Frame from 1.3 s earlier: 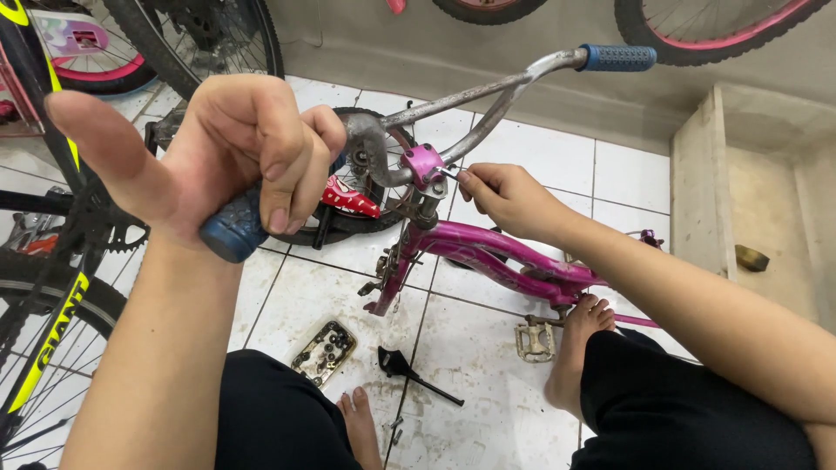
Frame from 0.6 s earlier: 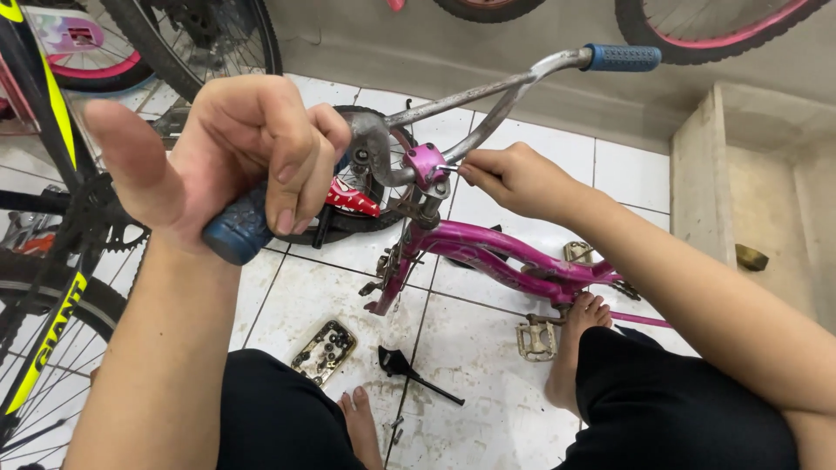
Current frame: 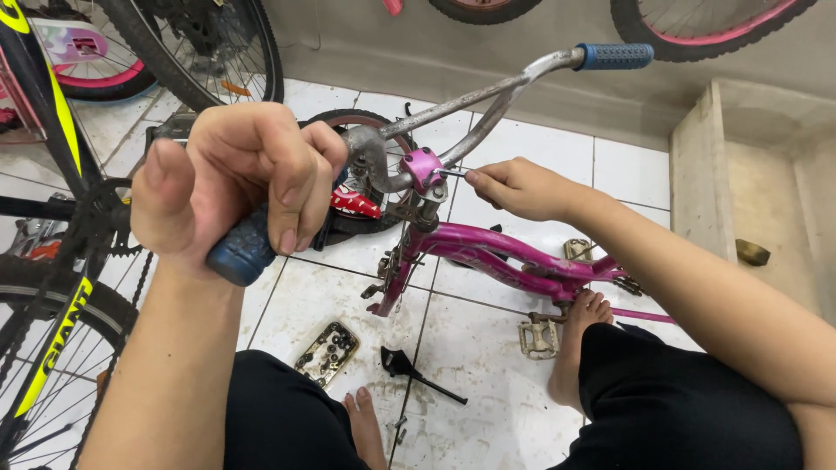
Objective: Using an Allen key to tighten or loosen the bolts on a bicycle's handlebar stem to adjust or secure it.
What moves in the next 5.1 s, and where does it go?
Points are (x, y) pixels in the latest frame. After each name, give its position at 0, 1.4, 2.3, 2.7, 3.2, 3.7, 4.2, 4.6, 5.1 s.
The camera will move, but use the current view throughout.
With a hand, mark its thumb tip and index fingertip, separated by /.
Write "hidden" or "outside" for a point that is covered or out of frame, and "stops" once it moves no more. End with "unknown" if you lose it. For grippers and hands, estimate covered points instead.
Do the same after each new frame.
Allen key: (457, 174) (464, 191) (456, 196) (461, 181) (456, 192) (444, 173) (449, 181) (452, 190) (461, 179)
pink bicycle frame with silver handlebar: (422, 170) (421, 168) (420, 164) (421, 162) (417, 164) (402, 169) (398, 171) (406, 167) (410, 167)
left hand: (150, 160)/(277, 197) (202, 215)/(291, 224) (190, 209)/(279, 220) (187, 212)/(281, 226) (200, 211)/(287, 220) (122, 220)/(282, 234) (121, 237)/(292, 243) (192, 232)/(296, 240) (190, 220)/(296, 229)
right hand: (471, 175)/(493, 208) (477, 198)/(494, 237) (469, 203)/(492, 242) (473, 187)/(495, 227) (469, 199)/(502, 225) (472, 188)/(457, 171) (473, 189)/(453, 168) (468, 207)/(467, 189) (480, 194)/(464, 192)

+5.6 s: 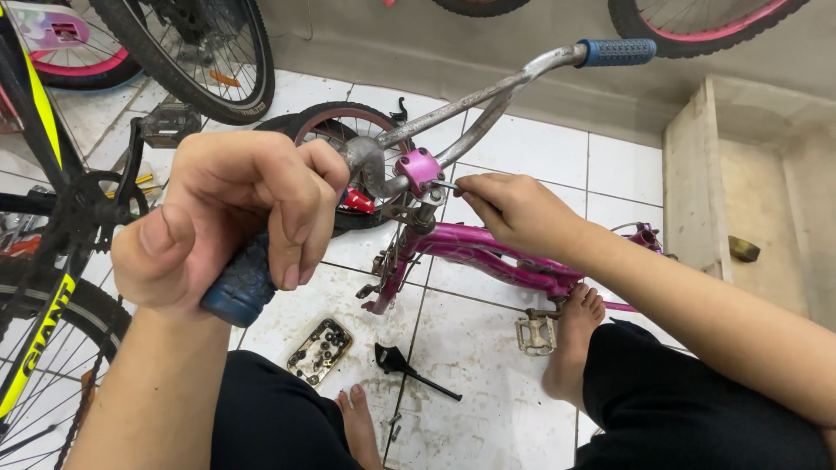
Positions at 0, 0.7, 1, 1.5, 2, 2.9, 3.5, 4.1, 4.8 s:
Allen key: (451, 185) (447, 185) (433, 178) (433, 174) (432, 170) hidden hidden (437, 173) (443, 175)
pink bicycle frame with silver handlebar: (418, 170) (413, 175) (400, 182) (394, 183) (405, 178) (408, 175) (399, 175) (394, 174) (419, 169)
left hand: (169, 235)/(284, 239) (166, 221)/(275, 232) (159, 221)/(283, 228) (157, 220)/(283, 223) (157, 218)/(270, 227) (158, 207)/(263, 225) (171, 230)/(272, 243) (168, 220)/(270, 232) (146, 228)/(255, 231)
right hand: (470, 202)/(458, 192) (466, 199)/(456, 198) (445, 186)/(435, 174) (447, 187)/(433, 176) (440, 177)/(426, 179) (437, 191)/(427, 177) (443, 192)/(424, 174) (451, 177)/(451, 177) (454, 178)/(477, 190)

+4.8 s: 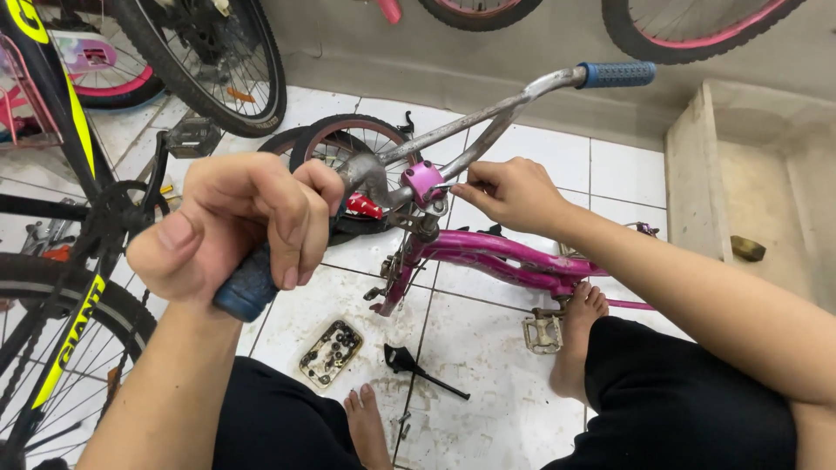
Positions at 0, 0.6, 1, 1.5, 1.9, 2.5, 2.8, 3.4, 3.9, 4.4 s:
Allen key: (447, 185) (448, 192) (441, 189) (456, 196) (451, 197) (450, 207) (453, 197) (474, 179) (460, 189) (452, 186)
pink bicycle frame with silver handlebar: (423, 181) (423, 178) (419, 170) (427, 173) (432, 168) (446, 196) (444, 191) (434, 173) (433, 171) (428, 170)
left hand: (193, 234)/(279, 238) (217, 255)/(291, 258) (249, 283)/(322, 264) (232, 258)/(342, 267) (278, 268)/(338, 275) (456, 362)/(468, 313) (437, 342)/(462, 292) (236, 207)/(302, 212) (252, 206)/(312, 220) (249, 203)/(312, 220)
right hand: (458, 189)/(480, 200) (459, 193)/(482, 209) (450, 197)/(480, 230) (467, 202)/(489, 243) (464, 193)/(494, 231) (443, 215)/(405, 238) (458, 210)/(438, 229) (486, 192)/(476, 211) (468, 200)/(465, 219) (468, 188)/(464, 182)

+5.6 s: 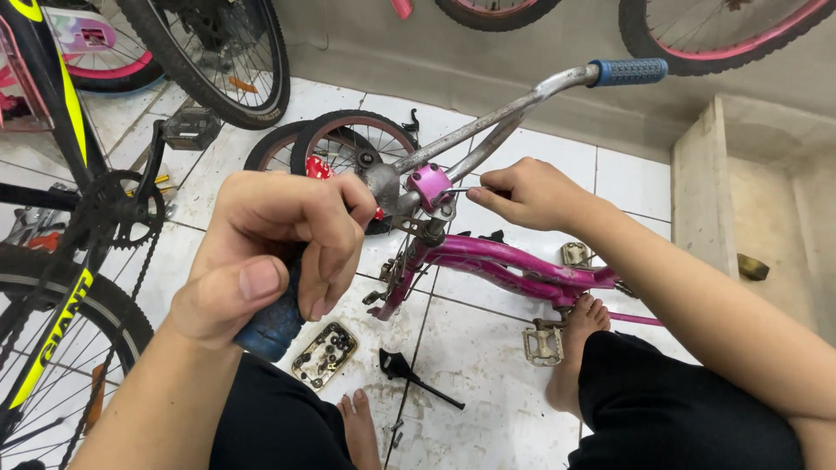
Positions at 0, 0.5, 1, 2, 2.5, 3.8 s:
Allen key: (461, 189) (458, 188) (465, 195) (453, 196) (479, 168) (467, 173)
pink bicycle frame with silver handlebar: (428, 184) (434, 190) (446, 186) (453, 194) (456, 168) (454, 163)
left hand: (271, 278)/(320, 278) (284, 264)/(344, 249) (302, 277)/(341, 266) (432, 344)/(444, 294) (102, 150)/(263, 204) (182, 154)/(278, 204)
right hand: (475, 194)/(499, 210) (467, 197)/(482, 217) (476, 197)/(501, 237) (456, 208)/(449, 225) (491, 175)/(487, 207) (479, 179)/(488, 207)

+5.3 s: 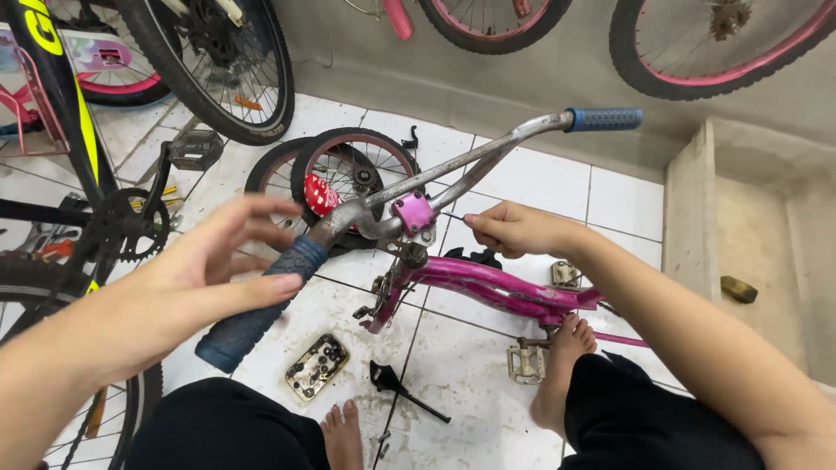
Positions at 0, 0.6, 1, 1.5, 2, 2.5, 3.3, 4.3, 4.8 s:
Allen key: (457, 218) (451, 243) (454, 261) (467, 292) (447, 263) (437, 237) (446, 231) (438, 226) (436, 229)
pink bicycle frame with silver handlebar: (413, 211) (410, 232) (413, 252) (424, 274) (411, 250) (398, 227) (411, 245) (404, 230) (402, 227)
left hand: (285, 284)/(302, 218) (314, 358)/(318, 371) (302, 398)/(307, 384) (326, 458)/(327, 429) (371, 441)/(361, 403) (406, 390)/(400, 368) (344, 406)/(355, 342) (315, 326)/(339, 287) (316, 326)/(340, 283)
right hand: (467, 220)/(498, 244) (464, 238)/(499, 288) (464, 253)/(494, 280) (474, 283)/(504, 313) (457, 260)/(466, 295) (444, 234)/(452, 266) (464, 243)/(456, 258) (449, 238)/(441, 251) (449, 236)/(446, 237)

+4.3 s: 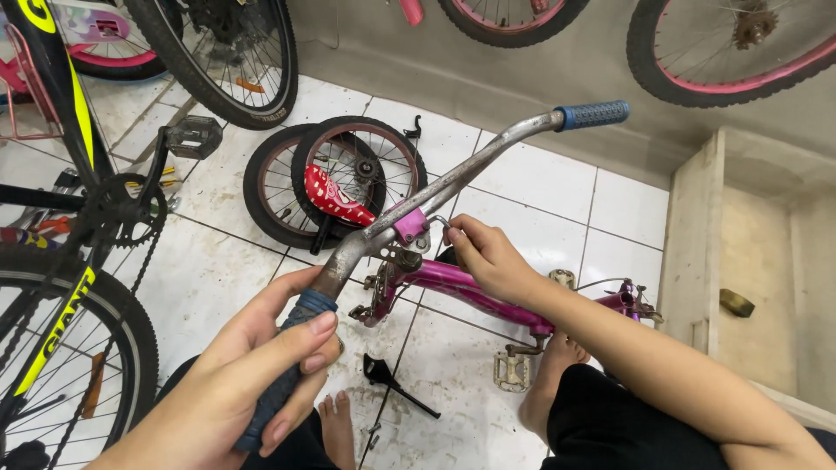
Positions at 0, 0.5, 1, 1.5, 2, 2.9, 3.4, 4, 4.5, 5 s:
Allen key: (443, 221) (440, 223) (446, 220) (447, 244) (458, 305) (439, 255) (438, 254) (437, 256) (434, 256) (431, 256)
pink bicycle frame with silver handlebar: (410, 226) (408, 224) (409, 218) (407, 233) (414, 286) (399, 255) (412, 238) (414, 232) (408, 233) (402, 242)
left hand: (316, 319)/(341, 278) (317, 319)/(342, 274) (318, 298)/(349, 288) (314, 343)/(348, 327) (326, 444)/(348, 411) (364, 372)/(390, 352) (317, 311)/(354, 293) (316, 311)/(353, 272) (314, 312)/(354, 272) (322, 313)/(369, 306)
right hand: (453, 233)/(444, 246) (454, 231)/(450, 231) (457, 220)/(453, 259) (460, 241)/(488, 279) (466, 301)/(495, 335) (447, 256)/(464, 294) (449, 257)/(462, 297) (444, 260)/(458, 298) (443, 260)/(456, 303) (438, 258)/(462, 298)

